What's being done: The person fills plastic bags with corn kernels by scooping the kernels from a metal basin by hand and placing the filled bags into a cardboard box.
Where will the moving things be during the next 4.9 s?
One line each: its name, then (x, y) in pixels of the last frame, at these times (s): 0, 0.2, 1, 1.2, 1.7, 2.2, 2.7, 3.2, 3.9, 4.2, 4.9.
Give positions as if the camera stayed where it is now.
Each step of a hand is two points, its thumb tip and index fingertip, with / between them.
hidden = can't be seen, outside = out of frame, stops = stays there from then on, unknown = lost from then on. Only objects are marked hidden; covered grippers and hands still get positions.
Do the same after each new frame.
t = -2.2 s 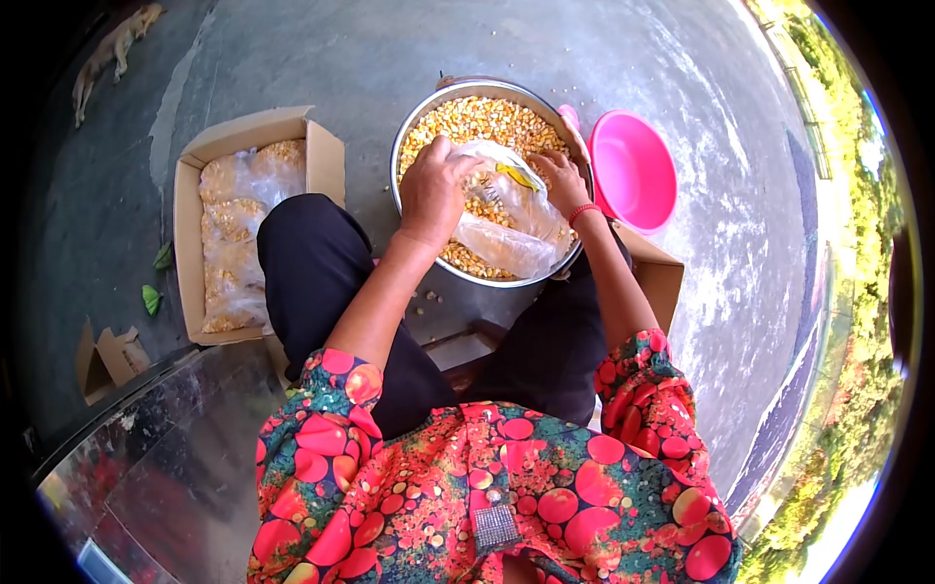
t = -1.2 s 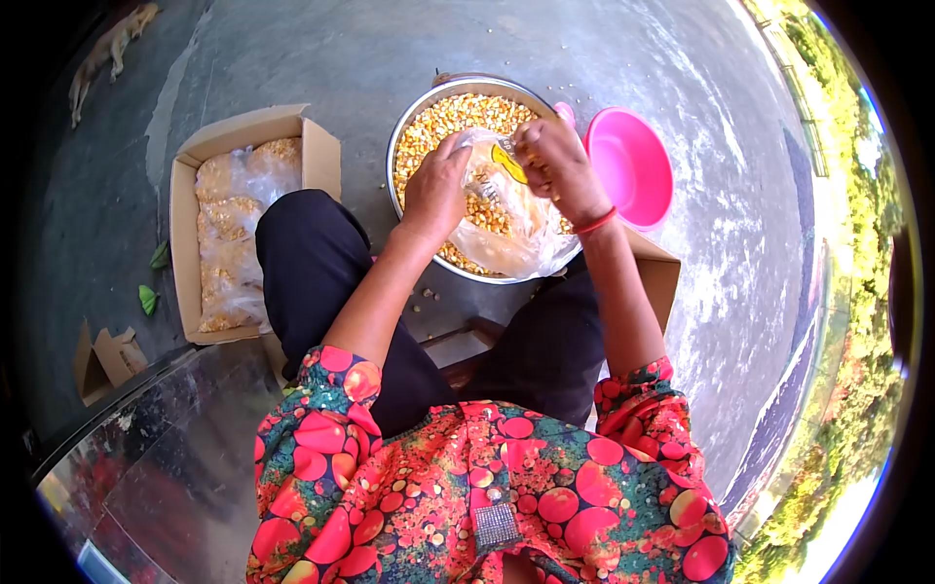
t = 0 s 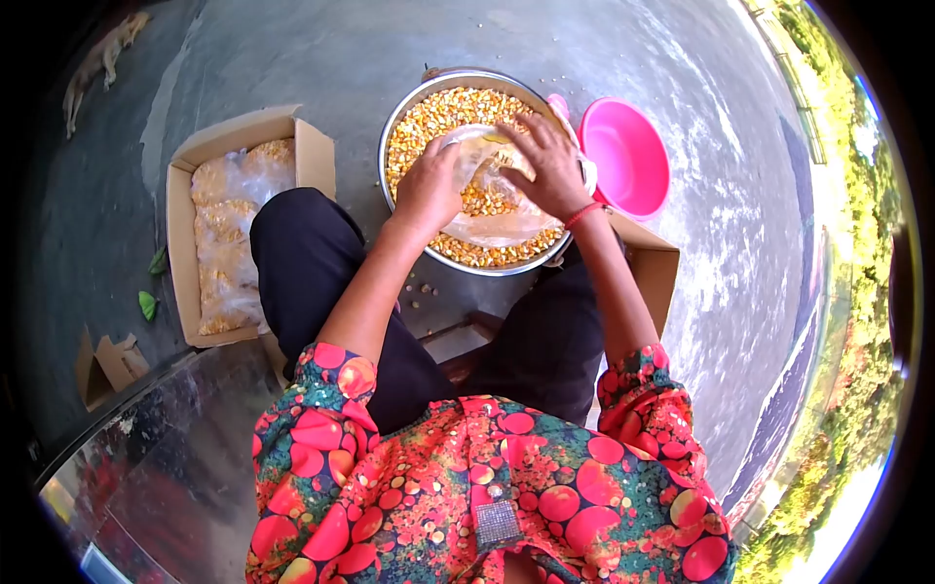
left hand: (451, 178)/(461, 146) (442, 184)/(453, 157) (464, 170)/(455, 148) (468, 178)/(456, 153) (457, 178)/(447, 145) (448, 174)/(449, 140) (459, 187)/(471, 173) (462, 194)/(469, 182) (447, 173)/(464, 157) (434, 169)/(455, 151) (434, 169)/(445, 144)
right hand: (505, 168)/(504, 124) (494, 187)/(492, 159) (487, 115)/(481, 94) (471, 125)/(468, 108) (505, 94)/(498, 105) (488, 192)/(482, 190) (454, 124)/(445, 111) (457, 131)/(460, 131) (505, 177)/(500, 167) (542, 165)/(540, 149) (539, 177)/(541, 174)

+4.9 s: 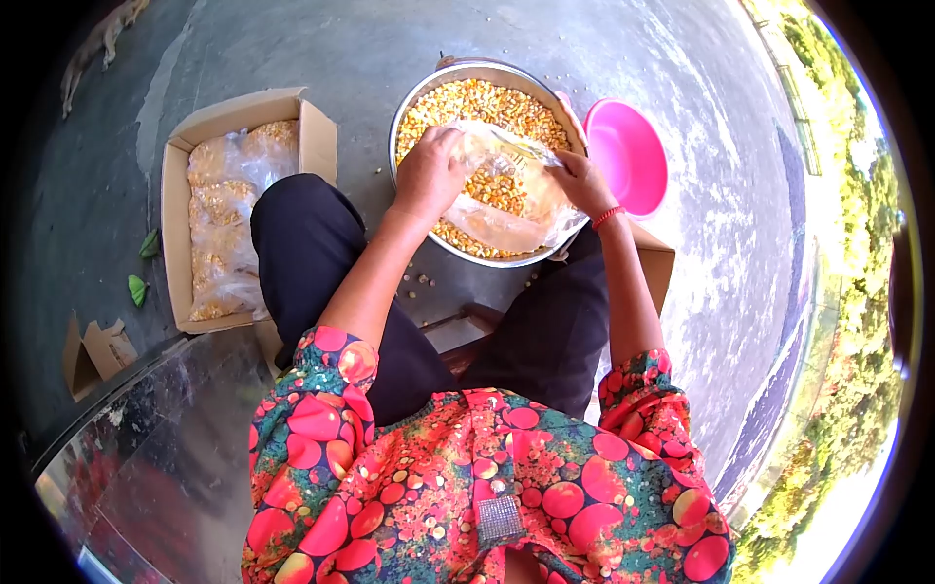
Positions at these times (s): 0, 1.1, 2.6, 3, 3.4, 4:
clear plastic bag with yellow smiley print: (507, 188) (501, 183) (508, 132) (506, 137) (516, 138) (514, 138)
left hand: (449, 156)/(461, 131) (458, 157)/(463, 127) (453, 150)/(465, 86) (454, 150)/(440, 91) (465, 148)/(444, 92) (470, 142)/(445, 91)
right hand: (550, 171)/(552, 168) (538, 133)/(529, 138) (535, 139)/(533, 78) (572, 137)/(568, 128) (533, 186)/(537, 167) (530, 168)/(524, 165)

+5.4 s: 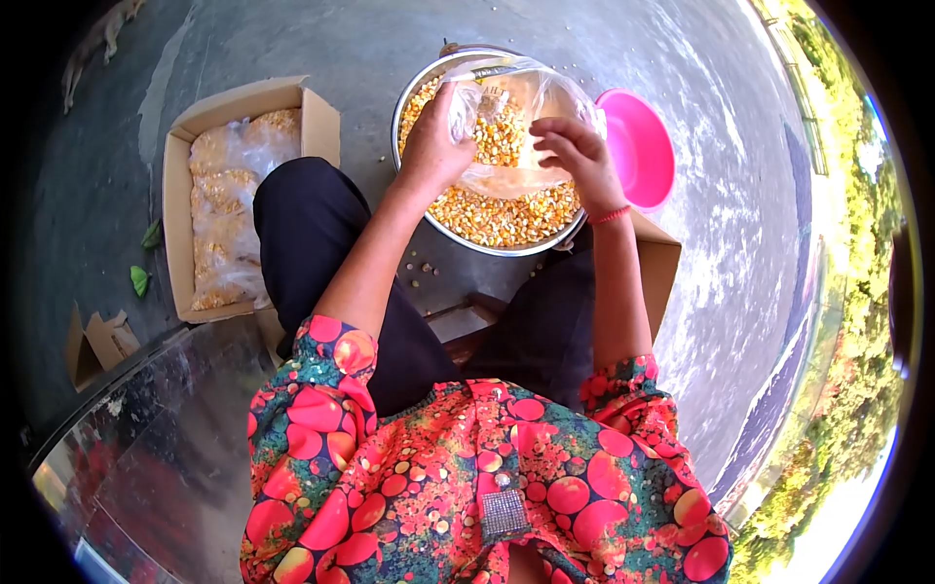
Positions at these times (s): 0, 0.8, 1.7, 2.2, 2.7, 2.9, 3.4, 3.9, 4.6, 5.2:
right hand: (549, 137)/(537, 132) (521, 169)/(527, 160) (583, 69)/(562, 69) (619, 124)/(608, 111) (528, 171)/(534, 158) (526, 168)/(533, 162) (573, 127)/(559, 121) (570, 73)/(551, 77) (595, 149)/(592, 137) (523, 176)/(530, 166)

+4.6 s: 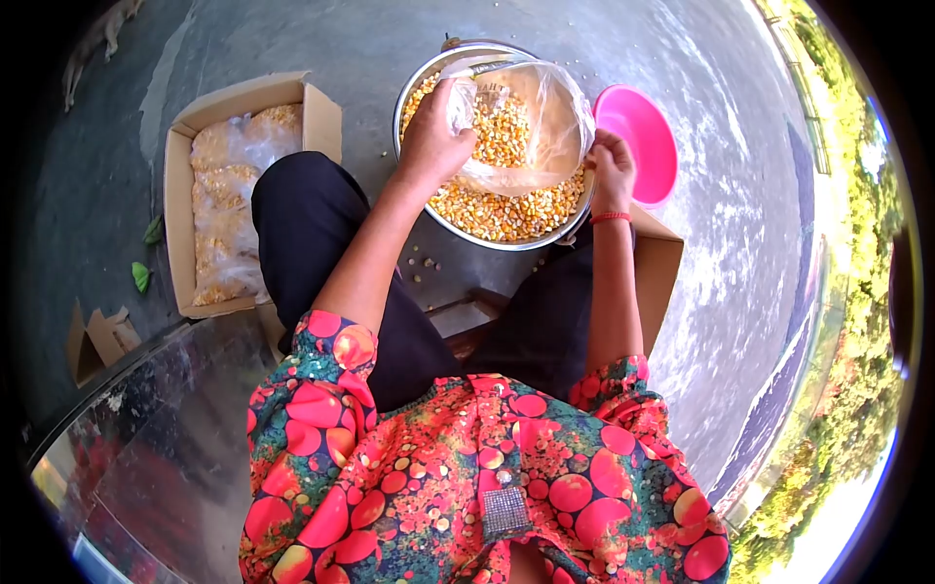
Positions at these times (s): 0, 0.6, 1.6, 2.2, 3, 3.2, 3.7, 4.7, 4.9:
clear plastic bag with yellow smiley print: (519, 124) (517, 124) (510, 128) (516, 124) (520, 124) (519, 124) (517, 126) (512, 147) (529, 132)
left hand: (466, 127)/(450, 77) (468, 125)/(448, 77) (467, 128)/(451, 77) (466, 127)/(466, 82) (464, 123)/(460, 83) (464, 122)/(460, 81) (466, 123)/(462, 81) (434, 144)/(435, 116) (449, 110)/(451, 79)
right hand: (597, 143)/(594, 132) (526, 170)/(532, 161) (577, 73)/(561, 74) (590, 145)/(587, 136) (526, 164)/(528, 166) (561, 143)/(554, 146) (614, 63)/(597, 70) (618, 136)/(605, 124) (663, 122)/(651, 100)

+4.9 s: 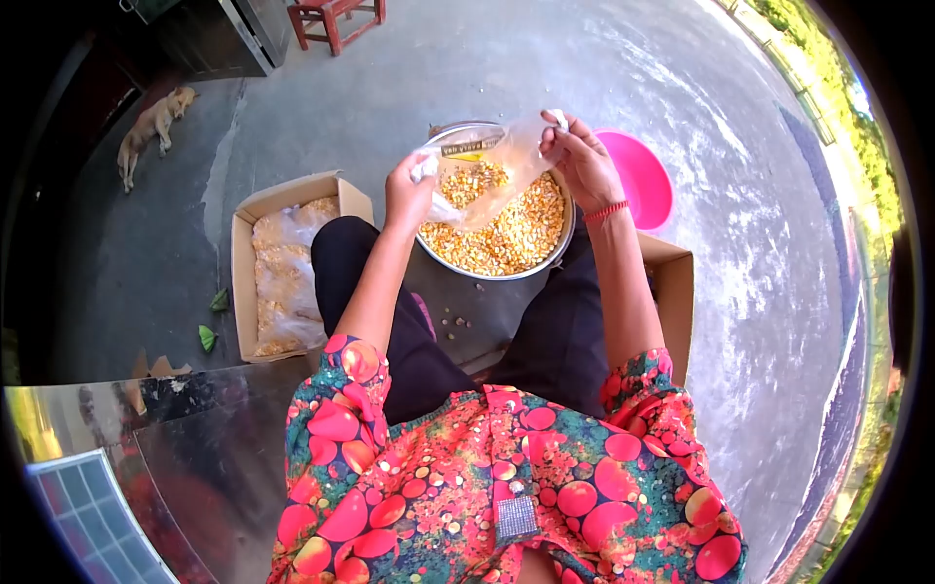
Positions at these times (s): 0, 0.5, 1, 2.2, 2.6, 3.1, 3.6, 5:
clear plastic bag with yellow smiley print: (479, 175) (501, 221) (505, 232) (506, 232) (515, 236) (510, 232) (483, 247) (505, 256)
left hand: (430, 176)/(428, 155) (452, 238)/(448, 211) (459, 266)/(458, 258) (426, 237)/(432, 225) (475, 249)/(472, 220) (494, 276)/(501, 256) (481, 256)/(477, 225) (501, 266)/(495, 233)
right hand: (559, 129)/(545, 117) (563, 224)/(556, 201) (587, 247)/(572, 239) (579, 254)/(572, 229) (593, 255)/(574, 246) (518, 276)/(505, 272) (470, 324)/(477, 313) (521, 279)/(520, 271)

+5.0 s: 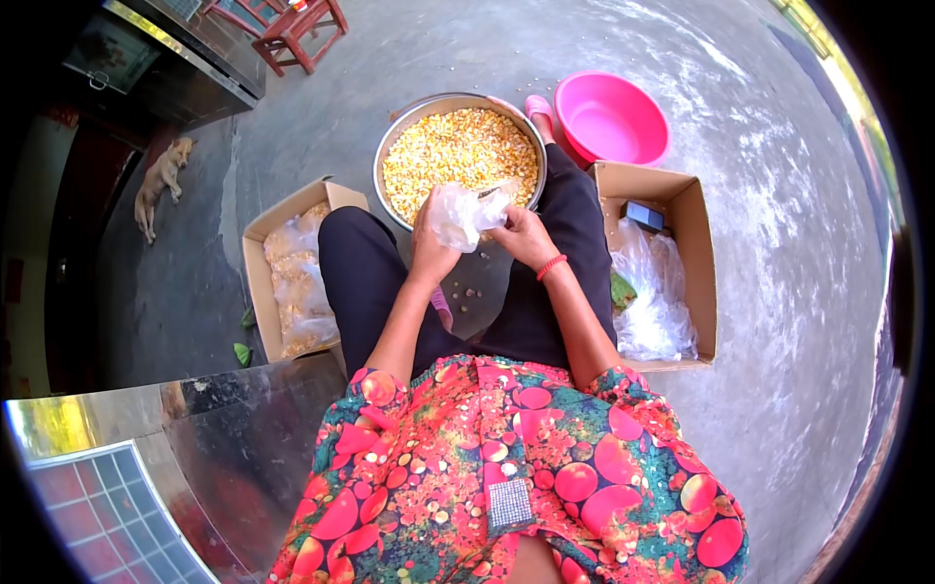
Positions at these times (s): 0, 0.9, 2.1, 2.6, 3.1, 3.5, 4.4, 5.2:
clear plastic bag with yellow smiley print: (467, 213) (435, 218) (437, 223) (441, 224) (433, 217) (434, 174) (456, 144) (424, 132)
left hand: (465, 223)/(450, 192) (459, 235)/(458, 218) (461, 241)/(456, 223) (460, 240)/(457, 224) (454, 235)/(446, 216) (427, 168)/(419, 153) (463, 150)/(447, 119) (425, 118)/(443, 130)
right hand: (490, 232)/(489, 225) (489, 229)/(482, 214) (499, 230)/(498, 216) (500, 226)/(501, 210) (496, 239)/(493, 209) (500, 230)/(504, 202) (489, 171)/(493, 158) (455, 106)/(439, 111)

